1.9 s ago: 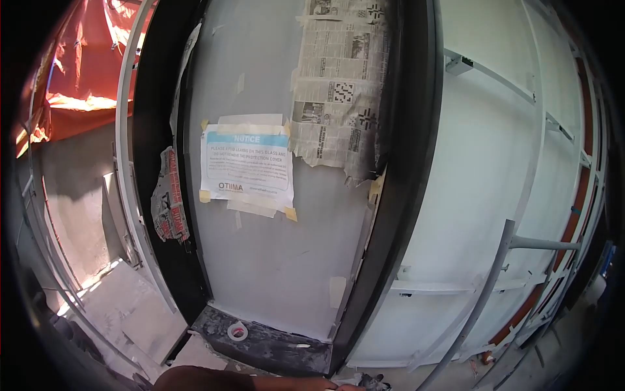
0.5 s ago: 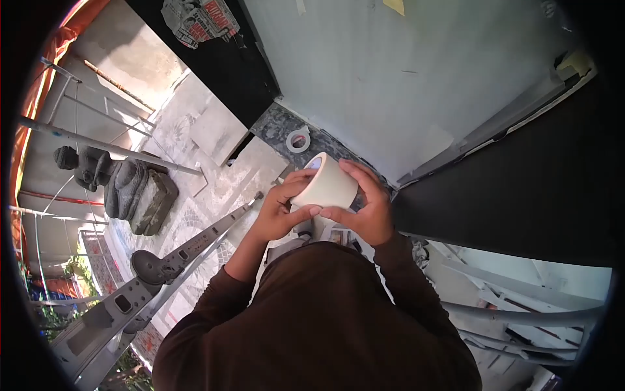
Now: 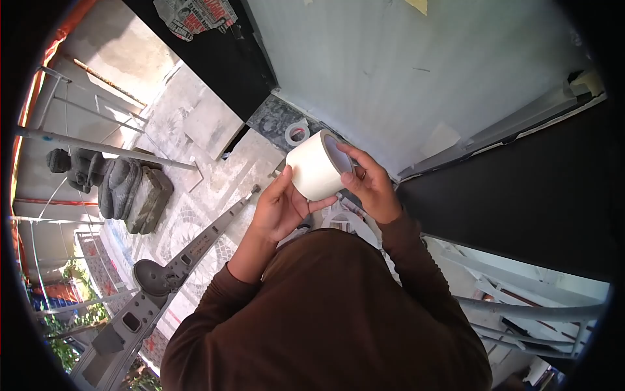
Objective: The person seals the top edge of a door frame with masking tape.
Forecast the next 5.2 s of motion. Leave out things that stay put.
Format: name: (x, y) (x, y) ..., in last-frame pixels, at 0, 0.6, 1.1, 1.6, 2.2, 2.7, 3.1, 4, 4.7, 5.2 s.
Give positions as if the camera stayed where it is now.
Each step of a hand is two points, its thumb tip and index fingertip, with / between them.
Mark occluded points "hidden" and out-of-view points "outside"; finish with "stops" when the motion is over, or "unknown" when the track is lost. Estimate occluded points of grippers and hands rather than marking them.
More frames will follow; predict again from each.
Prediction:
wide masking tape roll: (318, 166) (311, 175) (302, 188) (299, 187) (305, 199) (311, 192) (311, 193) (308, 190) (312, 193) (302, 187)
left hand: (288, 166)/(314, 157) (317, 203)/(311, 191) (311, 217)/(303, 208) (310, 214)/(301, 196) (310, 214)/(302, 199) (306, 228)/(301, 210) (311, 234)/(301, 214) (302, 225)/(293, 208) (318, 234)/(302, 212) (310, 224)/(293, 202)
right hand: (343, 178)/(340, 148) (331, 176)/(330, 159) (319, 193)/(323, 186) (324, 190)/(326, 185) (332, 204)/(336, 196) (337, 211)/(341, 196) (336, 213)/(341, 204) (341, 210)/(344, 202) (354, 203)/(358, 200) (345, 199)/(348, 188)

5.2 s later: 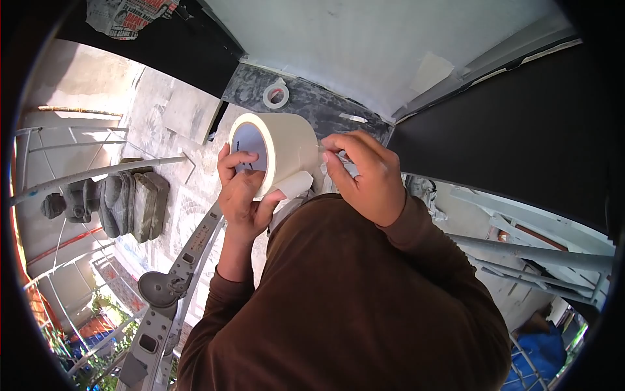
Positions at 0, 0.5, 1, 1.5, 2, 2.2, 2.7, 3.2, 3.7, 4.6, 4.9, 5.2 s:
wide masking tape roll: (274, 153) (276, 155) (272, 157) (275, 169) (282, 174) (281, 178) (290, 176) (291, 170) (300, 178) (312, 193) (330, 188) (321, 192)
long strip of masking tape: hidden hidden hidden hidden hidden hidden hidden hidden hidden (349, 167) (378, 159) (380, 163)
left hand: (295, 195)/(270, 174) (298, 198)/(272, 179) (281, 193)/(267, 177) (261, 166)/(270, 165) (275, 170)/(275, 176) (275, 168)/(276, 176) (294, 193)/(284, 174) (298, 179)/(284, 161) (302, 185)/(292, 161) (327, 186)/(316, 153) (338, 205)/(338, 158) (335, 197)/(336, 162)
right hand: (330, 156)/(330, 142) (326, 155)/(330, 152) (314, 163)/(318, 152) (296, 176)/(303, 147) (300, 157)/(299, 149) (300, 163)/(300, 154) (302, 169)/(300, 152) (318, 164)/(310, 157) (325, 145)/(322, 139) (371, 153)/(368, 147) (413, 139)/(410, 135) (430, 137)/(425, 135)

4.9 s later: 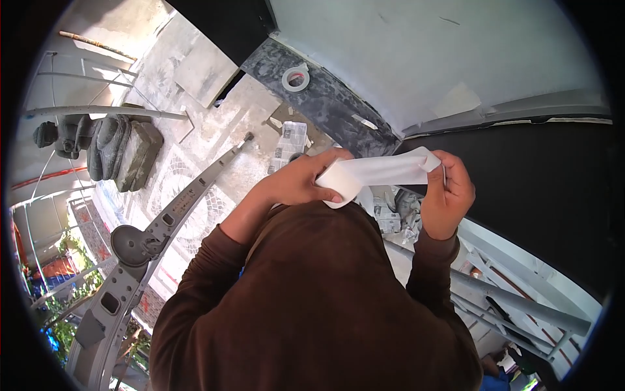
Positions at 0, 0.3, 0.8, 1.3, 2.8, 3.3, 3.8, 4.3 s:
wide masking tape roll: (337, 184) (325, 186) (321, 113) (289, 75) (289, 53) (280, 51) (258, 51) (256, 43)
long strip of masking tape: (394, 169) (393, 173) (397, 121) (355, 103) (370, 130) (346, 107) (334, 87) (332, 86)
left hand: (341, 203)/(352, 157) (338, 195)/(346, 160) (307, 123)/(340, 103) (299, 70)/(309, 71) (297, 54)/(292, 42) (286, 57)/(283, 48) (265, 57)/(259, 49) (261, 44)/(261, 39)
right hand: (435, 159)/(433, 155) (448, 163)/(444, 159) (456, 126)/(453, 127) (441, 151)/(435, 153) (443, 218)/(433, 218) (447, 225)/(442, 222) (474, 193)/(471, 193) (496, 256)/(493, 255)

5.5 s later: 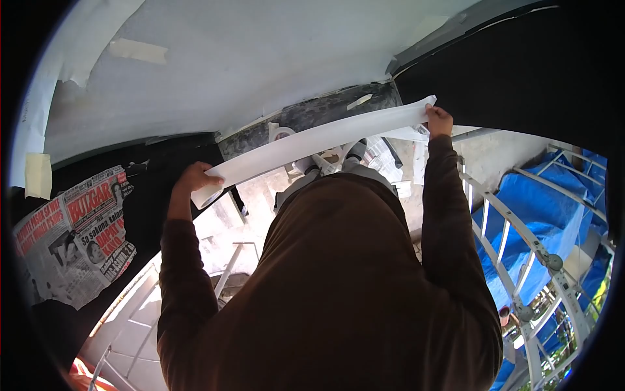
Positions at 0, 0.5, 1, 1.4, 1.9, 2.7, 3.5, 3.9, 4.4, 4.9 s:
wide masking tape roll: (205, 192) (218, 224) (215, 250) (177, 253) (153, 321) (252, 289) (229, 168) (253, 157) (277, 143) (279, 144)
long strip of masking tape: (322, 137) (326, 149) (320, 149) (288, 155) (301, 186) (353, 242) (348, 138) (383, 156) (367, 143) (449, 120)
left hand: (221, 183)/(216, 176) (226, 214)/(221, 204) (214, 243)/(216, 230) (176, 249)/(175, 246) (170, 263)/(137, 291) (239, 255)/(193, 210) (237, 160)/(230, 154) (261, 147)/(257, 145) (300, 144)/(286, 126) (333, 132)/(332, 122)
right hand: (427, 104)/(425, 109) (434, 88)/(434, 91) (431, 62)/(431, 65) (418, 71)/(415, 72) (386, 101)/(373, 75) (280, 248)/(282, 214) (534, 223)/(535, 152) (541, 205)/(567, 199) (483, 229)/(525, 173) unknown

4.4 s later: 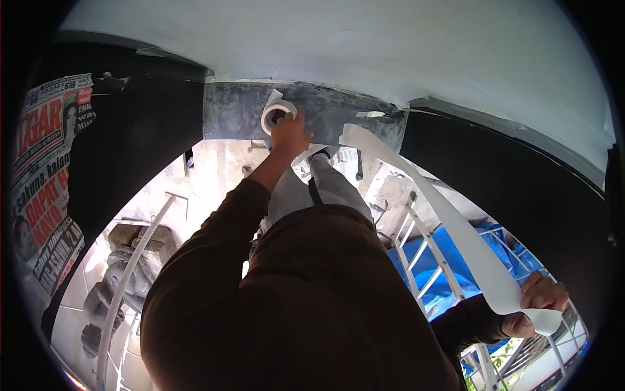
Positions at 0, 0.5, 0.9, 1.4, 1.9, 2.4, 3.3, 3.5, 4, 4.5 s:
long strip of masking tape: (452, 221) (498, 227) (425, 188) (347, 128) (323, 103) (328, 107) (324, 96) (324, 90) (322, 83) (318, 81)
left hand: (309, 134)/(304, 108) (362, 148)/(364, 136) (244, 191)/(245, 181) (203, 140)/(203, 133) (219, 98)/(216, 94) (211, 89)/(211, 83) (219, 89)/(218, 85) (222, 84)/(220, 79) (225, 77)/(219, 73) (230, 76)/(221, 72)
right hand: (523, 327)/(541, 306) (575, 317)/(586, 309) (521, 192)/(530, 177) (433, 135)/(432, 130) (395, 114)/(397, 113) (414, 110)/(414, 107) (394, 111)/(398, 110) (393, 108)/(398, 108) (394, 100)/(399, 99) (394, 101)/(400, 97)

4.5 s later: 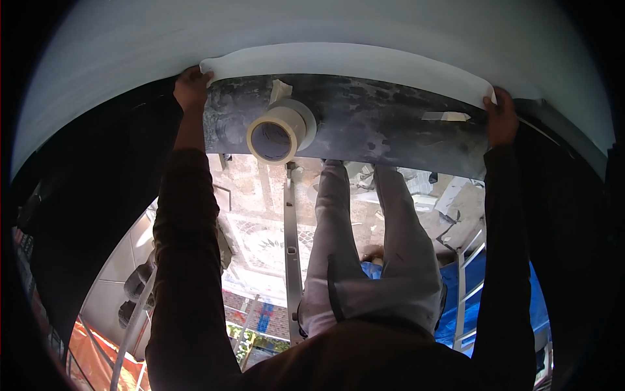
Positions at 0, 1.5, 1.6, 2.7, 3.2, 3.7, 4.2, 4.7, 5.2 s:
long strip of masking tape: (347, 60) (345, 56) (343, 57) (366, 59) (364, 57) (367, 58) (368, 58) (371, 57) (358, 56)
left hand: (211, 72)/(201, 69) (273, 72)/(273, 62) (268, 72)/(267, 61) (238, 70)/(228, 51) (232, 72)/(228, 56) (228, 69)/(223, 60) (230, 67)/(226, 55) (428, 98)/(436, 67) (317, 48)/(321, 45)
right hand: (486, 97)/(495, 89) (370, 74)/(359, 65) (377, 75)/(363, 64) (390, 91)/(381, 66) (446, 101)/(443, 76) (476, 100)/(477, 95) (479, 98)/(477, 93) (447, 103)/(461, 73) (483, 90)/(485, 84)

